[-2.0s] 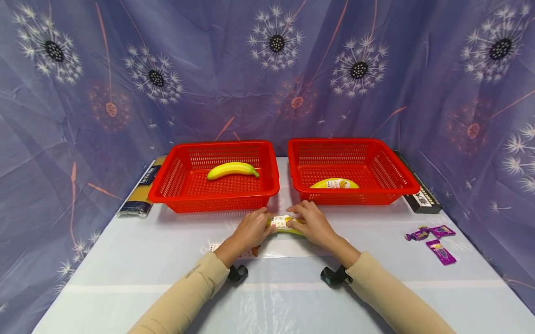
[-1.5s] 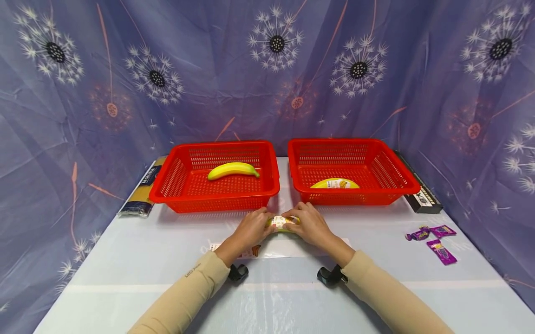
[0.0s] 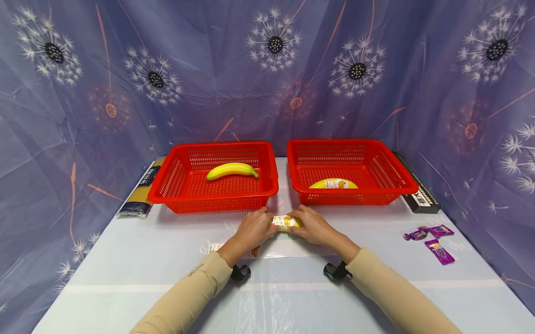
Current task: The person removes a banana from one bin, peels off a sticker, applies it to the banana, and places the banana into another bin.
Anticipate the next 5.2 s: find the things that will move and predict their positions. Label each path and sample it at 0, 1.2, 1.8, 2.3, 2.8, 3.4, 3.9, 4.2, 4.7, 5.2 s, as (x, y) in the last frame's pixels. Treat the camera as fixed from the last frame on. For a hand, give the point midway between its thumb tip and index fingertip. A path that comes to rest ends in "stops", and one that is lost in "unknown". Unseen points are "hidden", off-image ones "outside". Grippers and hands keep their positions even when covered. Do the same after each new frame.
yellow banana with label: (283, 224) (282, 224) (282, 224) (282, 223) (313, 180) (332, 165) (327, 173) (327, 174) (321, 173) (320, 174)
left hand: (275, 225) (261, 229) (261, 229) (262, 227) (285, 191) (311, 174) (312, 175) (312, 178) (312, 179) (296, 167)
right hand: (289, 226) (297, 225) (347, 197) (354, 194) (354, 194) (354, 195) (354, 195) (353, 195) (354, 195) (330, 204)

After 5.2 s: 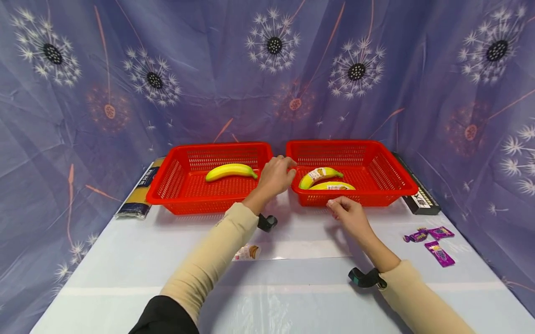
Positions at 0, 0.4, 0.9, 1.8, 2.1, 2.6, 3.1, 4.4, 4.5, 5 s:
yellow banana with green stem: (231, 170) (231, 170) (231, 170) (231, 165) (234, 167) (237, 167) (236, 142) (245, 217) (249, 220) (271, 223)
left hand: (295, 168) (250, 150) (220, 145) (213, 163) (216, 172) (220, 166) (216, 149) (219, 229) (225, 232) (252, 229)
right hand: (330, 205) (289, 201) (267, 183) (264, 191) (264, 191) (264, 191) (264, 188) stops

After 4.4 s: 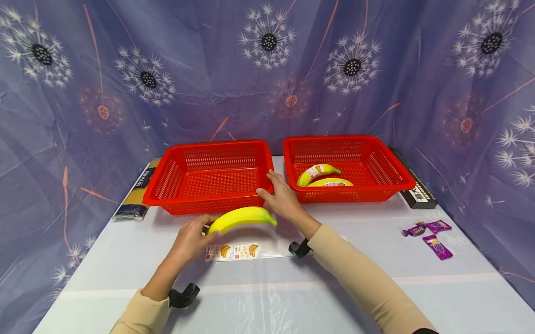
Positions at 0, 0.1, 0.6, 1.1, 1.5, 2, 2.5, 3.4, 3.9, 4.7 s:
yellow banana with green stem: (242, 216) (247, 219) (269, 222) (274, 221) stops
white banana sticker: (247, 250) (247, 250) (247, 250) (247, 250) (247, 250) (247, 250) (244, 251) (243, 251) (245, 261) (275, 236)
left hand: (217, 229) (223, 231) (251, 228) (260, 224) (242, 229) (227, 251) (226, 257) (226, 258) (226, 258) (267, 237)
right hand: (262, 182) (262, 183) (261, 183) (262, 183) (266, 197) (257, 245) (249, 253) (249, 252) (251, 258) (281, 237)

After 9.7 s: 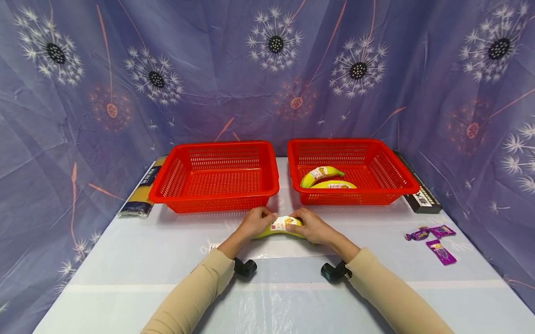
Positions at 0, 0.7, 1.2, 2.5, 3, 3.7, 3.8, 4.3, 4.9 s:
left hand: (274, 220) (277, 226) (276, 224) (278, 226) (274, 226) (267, 225) (262, 225) (256, 227) (255, 228)
right hand: (288, 227) (288, 227) (287, 224) (287, 226) (285, 226) (288, 225) (288, 224) (285, 223) (321, 213)

